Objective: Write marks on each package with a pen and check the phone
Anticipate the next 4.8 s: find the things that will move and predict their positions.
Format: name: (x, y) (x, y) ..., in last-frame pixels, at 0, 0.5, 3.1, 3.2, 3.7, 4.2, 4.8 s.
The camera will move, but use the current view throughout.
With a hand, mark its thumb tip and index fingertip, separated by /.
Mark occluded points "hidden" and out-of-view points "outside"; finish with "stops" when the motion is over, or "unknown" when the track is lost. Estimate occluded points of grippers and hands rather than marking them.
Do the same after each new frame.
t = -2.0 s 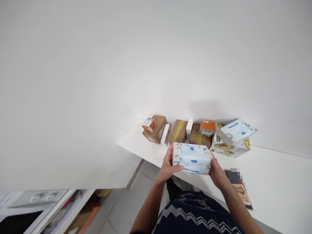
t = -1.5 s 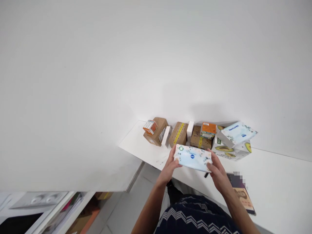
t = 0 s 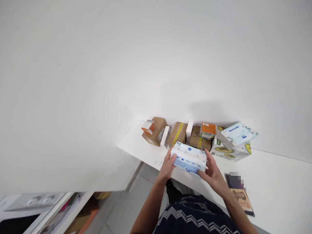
floral tissue pack: (189, 159) (187, 163) (184, 169) (186, 170) (185, 173) stops
black pen: hidden hidden (236, 171) (232, 173) (214, 174) (212, 174) (212, 171)
left hand: (175, 153)/(176, 147) (173, 154)/(181, 153) (176, 157)/(184, 156) (177, 157)/(185, 158) (177, 159)/(186, 159) (177, 160)/(185, 161) (176, 160)/(183, 161)
right hand: (199, 168)/(205, 149) (204, 175)/(202, 158) (218, 165)/(218, 168) (211, 166)/(207, 167) (194, 168)/(192, 172) (193, 169)/(193, 175) (193, 167)/(193, 174)

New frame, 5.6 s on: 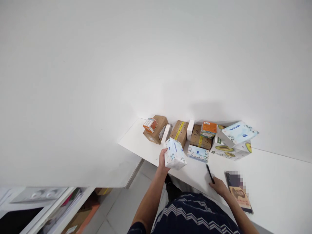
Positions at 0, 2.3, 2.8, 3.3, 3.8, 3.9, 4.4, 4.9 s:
floral tissue pack: (175, 154) hidden hidden hidden (175, 138) (175, 136) (182, 130) (182, 130)
smartphone with picture case: (238, 191) (194, 181) (194, 179) (207, 174) (236, 188) stops
right hand: (211, 182)/(212, 184) (197, 168)/(182, 165) (199, 167)/(181, 168) (212, 165)/(196, 162) (231, 182)/(237, 180) (231, 184)/(237, 181) (228, 184)/(236, 181) (230, 182)/(238, 181)

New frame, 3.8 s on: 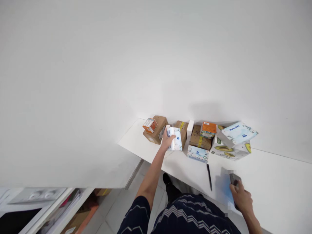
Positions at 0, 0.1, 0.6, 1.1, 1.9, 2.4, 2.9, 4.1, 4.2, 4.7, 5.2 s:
floral tissue pack: (175, 138) (174, 136) (181, 131) stops
smartphone with picture case: (236, 189) (236, 189) (234, 186) (234, 188) (243, 194) stops
flat white power bank box: (166, 129) (166, 129) (166, 129) (163, 131) (180, 159) (199, 154) (198, 165) (196, 158) (196, 158) (196, 163) (192, 160)
left hand: (175, 136)/(168, 128) (178, 134)/(169, 126) (174, 123)/(170, 119) (167, 140)/(163, 137) (165, 149)/(164, 145) (172, 149)/(173, 144) (170, 150)/(174, 146) (170, 149)/(173, 143) (170, 148)/(172, 143) (174, 151)/(173, 147) (175, 158)/(172, 148)
right hand: (231, 183)/(236, 180) (230, 185)/(237, 181) (228, 185)/(235, 182) (229, 182)/(238, 181) (202, 157)/(200, 149) (214, 163)/(216, 151) unknown

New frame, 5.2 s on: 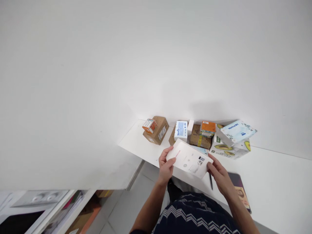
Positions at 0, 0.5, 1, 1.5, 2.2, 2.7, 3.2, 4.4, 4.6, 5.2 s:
black pen: (211, 180) (211, 180) (211, 180) (209, 175) (221, 170) hidden (214, 180) (210, 173) (210, 171) (207, 170)
smartphone with picture case: (240, 192) (240, 192) (240, 192) (240, 192) (240, 192) (240, 192) (240, 192) (240, 192) (240, 192) (233, 186)
flat white power bank box: (189, 159) (196, 158) (198, 155) (185, 158) (182, 154) (193, 159) (194, 160) (187, 154) (188, 153) (184, 152)
left hand: (175, 158)/(172, 148) (182, 168)/(180, 152) (184, 164)/(181, 153) (183, 160)/(178, 154) (182, 159)/(178, 151) (193, 167)/(189, 156) (196, 166)/(191, 156) (188, 160)/(184, 152) (188, 160)/(184, 151) (185, 157)/(180, 149)
right hand: (209, 162)/(208, 154) (214, 161)/(217, 150) (220, 161)/(222, 150) (210, 179)/(211, 180) (214, 165)/(216, 168) (210, 167)/(208, 163) (197, 167)/(194, 165) (212, 177)/(213, 182) (212, 177)/(214, 181) (229, 184)/(237, 181)

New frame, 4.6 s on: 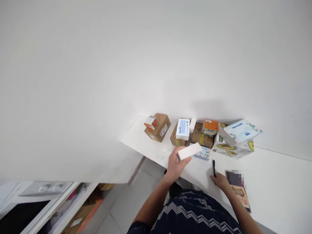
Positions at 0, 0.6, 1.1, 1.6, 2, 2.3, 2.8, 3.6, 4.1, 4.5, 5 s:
smartphone with picture case: (238, 190) (235, 185) (225, 176) hidden hidden hidden (199, 183) (202, 177) (234, 179) (237, 185) (239, 191)
flat white power bank box: (190, 151) (186, 150) (184, 149) (184, 151) (185, 151) (182, 154) (181, 154) (181, 155) (175, 151) (172, 156) (185, 171)
right hand: (212, 175)/(214, 180) (229, 183)/(237, 181) (230, 171)/(222, 168) (216, 155)/(200, 152) (213, 159)/(196, 158) (206, 161)/(189, 161) (201, 163)/(184, 167) (207, 162)/(193, 161) (230, 176)/(236, 173) (232, 183)/(239, 180) (194, 173)/(189, 166)

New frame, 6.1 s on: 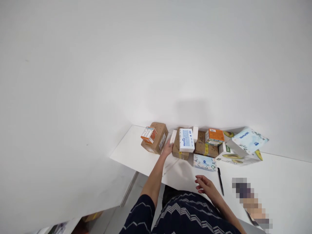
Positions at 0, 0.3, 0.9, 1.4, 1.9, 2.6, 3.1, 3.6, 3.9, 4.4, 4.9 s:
small orange printed box: (149, 135) (148, 134) (156, 147) (209, 175) (204, 178) (201, 176) (210, 172) (212, 179) (214, 187) (202, 179) (200, 179)
left hand: (174, 143)/(172, 139) (161, 140)/(158, 137) (157, 152)/(148, 146) (208, 194)/(195, 172) (199, 176)/(198, 167) (205, 187)/(191, 164) (199, 183)/(194, 167) (200, 178)/(201, 169) (209, 193)/(203, 170) (205, 185)/(194, 166) (190, 172)/(190, 166)
right hand: (196, 179)/(195, 177) (196, 177)/(196, 176) (199, 179)/(197, 178) (211, 177)/(214, 163) (204, 191)/(207, 174) (212, 180)/(204, 168) (221, 173)/(212, 168) (212, 177)/(204, 180) (211, 184)/(202, 188) (218, 172)/(207, 170) (213, 177)/(204, 170)

